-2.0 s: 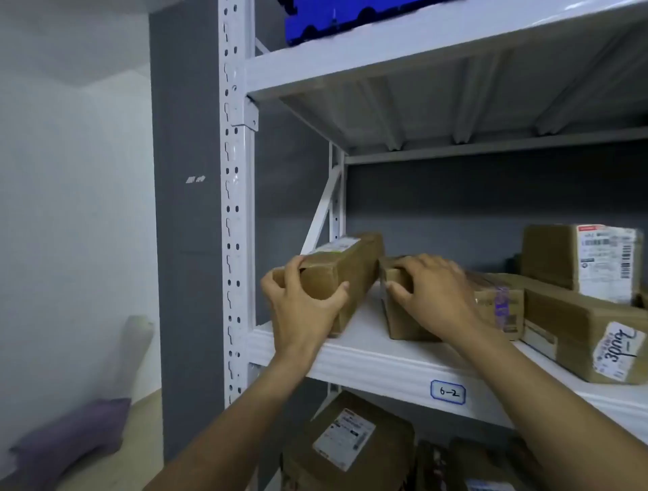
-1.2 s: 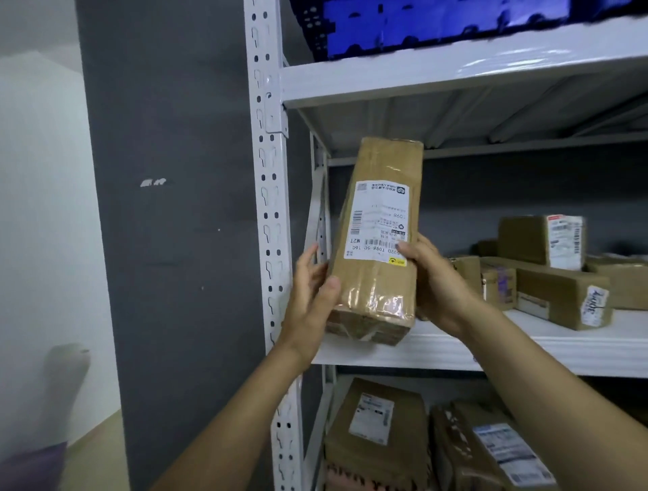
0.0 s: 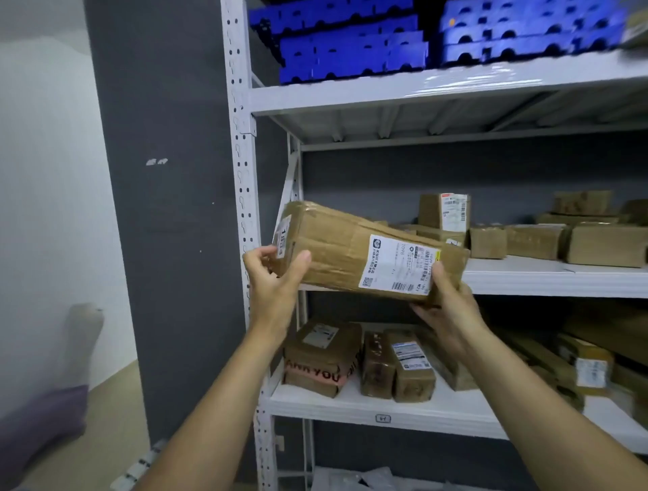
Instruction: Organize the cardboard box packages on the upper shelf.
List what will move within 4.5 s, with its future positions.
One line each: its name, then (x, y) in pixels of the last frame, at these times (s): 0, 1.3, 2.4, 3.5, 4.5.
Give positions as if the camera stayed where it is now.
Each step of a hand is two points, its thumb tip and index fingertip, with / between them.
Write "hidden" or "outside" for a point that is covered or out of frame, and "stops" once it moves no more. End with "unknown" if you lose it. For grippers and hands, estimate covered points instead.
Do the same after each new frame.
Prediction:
long cardboard box labeled 1834: (370, 253) (285, 244) (291, 241) (286, 241) (286, 241)
cardboard box labeled 9082: (363, 236) (363, 236) (363, 236) (357, 223) (351, 239)
left hand: (310, 252)/(277, 242) (283, 264)/(259, 226) (282, 256)/(279, 217) (337, 203)/(323, 200) (361, 233)/(317, 201)
right hand: (435, 266)/(430, 269) (282, 260)/(302, 222) (287, 247)/(289, 223) (391, 207)/(385, 212) (368, 227)/(385, 206)

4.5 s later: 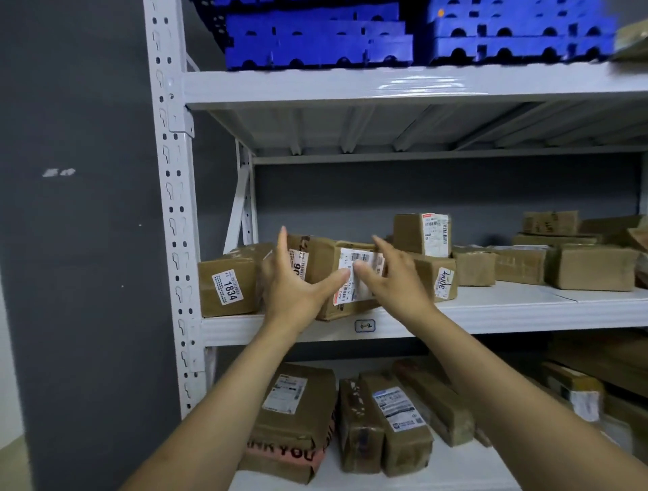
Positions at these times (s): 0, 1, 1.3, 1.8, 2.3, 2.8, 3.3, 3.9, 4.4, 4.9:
cardboard box labeled 9082: (332, 275) (361, 283) (336, 283) (305, 276) (294, 280) (308, 277) stops
narrow cardboard box with handwritten label: (433, 276) (433, 276) (433, 276) (433, 276) (433, 276) (433, 276) (416, 274) (411, 277) (403, 278) (405, 272)
left hand: (350, 270)/(284, 225) (368, 293)/(329, 244) (335, 286)/(305, 245) (260, 273)/(256, 249) (279, 281)/(268, 246) (316, 253)/(303, 228) (396, 268)/(380, 245) (389, 271)/(369, 247) (398, 275)/(387, 251) (401, 265)/(369, 252)
right hand: (356, 259)/(372, 231) (388, 271)/(383, 238) (355, 282)/(348, 249) (314, 275)/(310, 247) (308, 265)/(303, 250) (351, 264)/(345, 246) (422, 266)/(410, 246) (427, 269)/(415, 253) (436, 264)/(432, 249) (417, 265)/(414, 262)

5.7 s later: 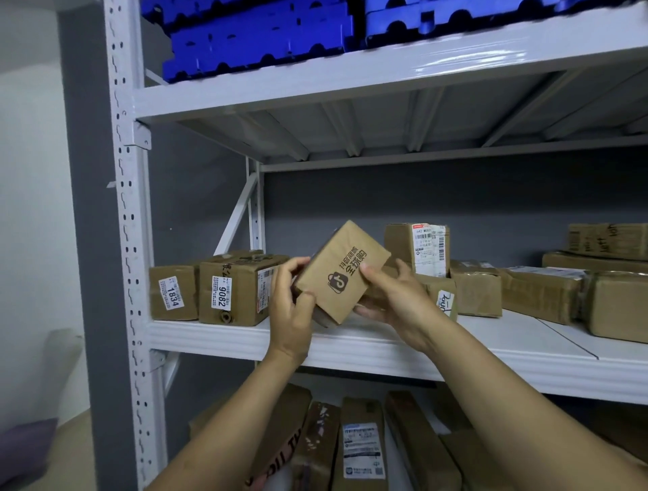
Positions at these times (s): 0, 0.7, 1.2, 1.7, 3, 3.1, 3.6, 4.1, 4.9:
small purple-taped box labeled 5428: (341, 271) (341, 294) (324, 294) (288, 302) (270, 301) (274, 298) (278, 296) stops
narrow cardboard box with handwritten label: (430, 295) (430, 295) (430, 295) (430, 295) (430, 295) (430, 295) (402, 294) (395, 270) (341, 248)
left hand: (313, 289)/(311, 261) (336, 326)/(307, 255) (305, 315)/(295, 268) (241, 280)/(238, 249) (243, 296)/(233, 248) (261, 289)/(252, 242) (362, 289)/(358, 262) (387, 262)/(392, 262) (360, 266)/(327, 237)
right hand: (358, 266)/(385, 257) (337, 307)/(356, 259) (327, 328)/(338, 250) (288, 304)/(296, 267) (274, 313)/(282, 268) (286, 305)/(300, 261) (418, 297)/(425, 273) (448, 260)/(422, 272) (360, 281)/(357, 257)

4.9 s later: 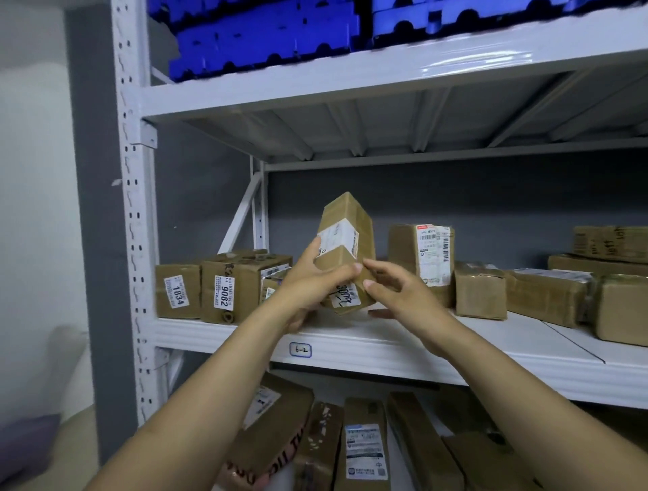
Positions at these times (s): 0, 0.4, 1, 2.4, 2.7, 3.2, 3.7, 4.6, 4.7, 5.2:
cardboard box labeled 9082: (243, 288) (243, 288) (243, 288) (268, 291) stops
small purple-taped box labeled 5428: (275, 289) (280, 302) (267, 300) (310, 309) (317, 304) (317, 305) (324, 299) stops
narrow cardboard box with handwritten label: (344, 248) (272, 223) (241, 228) (227, 290) (224, 296) stops
left hand: (364, 266)/(331, 237) (269, 229)/(251, 204) (221, 222)/(216, 203) (239, 280)/(231, 265) (232, 298)/(231, 271) (252, 291)/(255, 256) (366, 256)/(361, 234) (423, 220)/(401, 210) (423, 224)/(410, 217) (440, 261)/(415, 235)
right hand: (364, 281)/(361, 257) (291, 292)/(299, 274) (249, 284)/(276, 268) (265, 282)/(292, 251) (286, 290)/(299, 258) (290, 301)/(303, 273) (401, 281)/(415, 270) (467, 235)/(456, 243) (458, 230)/(439, 246) (449, 267)/(457, 234)

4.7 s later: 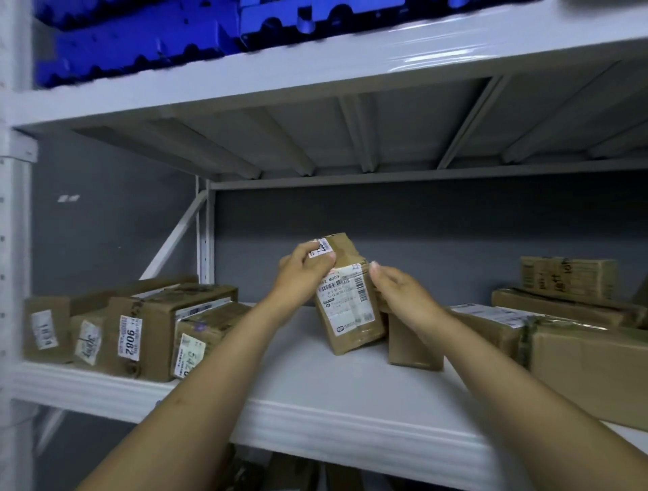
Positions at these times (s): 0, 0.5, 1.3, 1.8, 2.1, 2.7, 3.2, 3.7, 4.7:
cardboard box labeled 9082: (162, 328) (162, 328) (162, 328) (162, 328) (162, 328) (162, 328) (162, 328) (156, 344) (194, 340)
narrow cardboard box with handwritten label: (91, 337) (91, 337) (91, 337) (91, 337) (91, 337) (91, 337) (91, 337) (84, 336) (122, 336)
cardboard box labeled 1927: (346, 294) (335, 297) (331, 337) (333, 345) (341, 354) (280, 282) outside outside (18, 270)
left hand: (333, 254)/(325, 245) (335, 303)/(321, 267) (313, 324)/(297, 314) (320, 334)/(297, 289) (338, 408)/(319, 288) (300, 335)/(250, 240) (34, 281)/outside (1, 277)/outside (70, 291)/(6, 226)
right hand: (367, 263)/(350, 281) (354, 308)/(372, 267) (312, 378)/(353, 277) (342, 396)/(352, 293) (346, 396)/(356, 291) (309, 314)/(338, 235) (100, 316)/(134, 292) (57, 327)/(85, 303) (100, 318)/(135, 303)

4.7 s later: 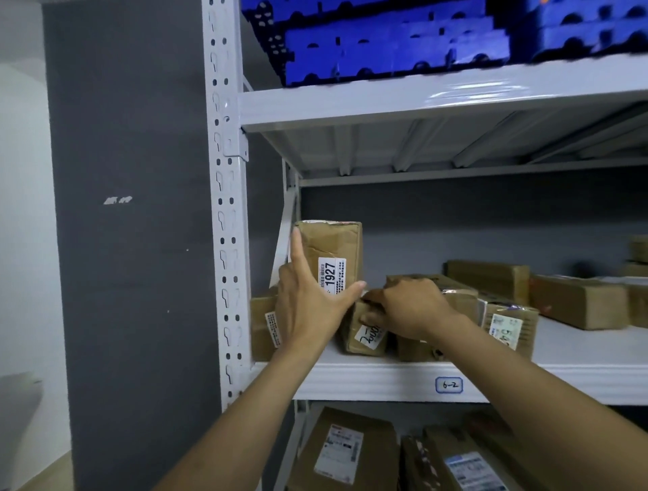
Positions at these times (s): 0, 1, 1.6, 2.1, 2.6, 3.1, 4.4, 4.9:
cardboard box labeled 9082: (430, 324) (449, 316) (450, 317) (458, 311) (441, 316) (444, 318) (451, 320) (451, 320)
small purple-taped box labeled 5428: (506, 328) (506, 328) (506, 328) (506, 328) (506, 328) (506, 328) (523, 330) (523, 329)
narrow cardboard box with handwritten label: (367, 326) (395, 325) (395, 325) (394, 325) (392, 321) (392, 321) (398, 330) (398, 330)
cardboard box labeled 1927: (330, 266) (352, 272) (345, 278) (349, 305) (338, 313) (342, 314) (337, 311) (337, 311)
left hand: (367, 284)/(294, 225) (386, 292)/(323, 235) (387, 291)/(333, 233) (389, 318)/(340, 261) (357, 310)/(333, 267) (368, 312)/(347, 271) (416, 331)/(407, 294) (421, 320)/(410, 289)
right hand: (359, 310)/(365, 295) (387, 303)/(412, 294) (400, 312)/(411, 281) (390, 323)/(394, 308) (406, 299)/(424, 277) (407, 303)/(417, 277) (484, 306)/(497, 302) (502, 321)/(505, 295)

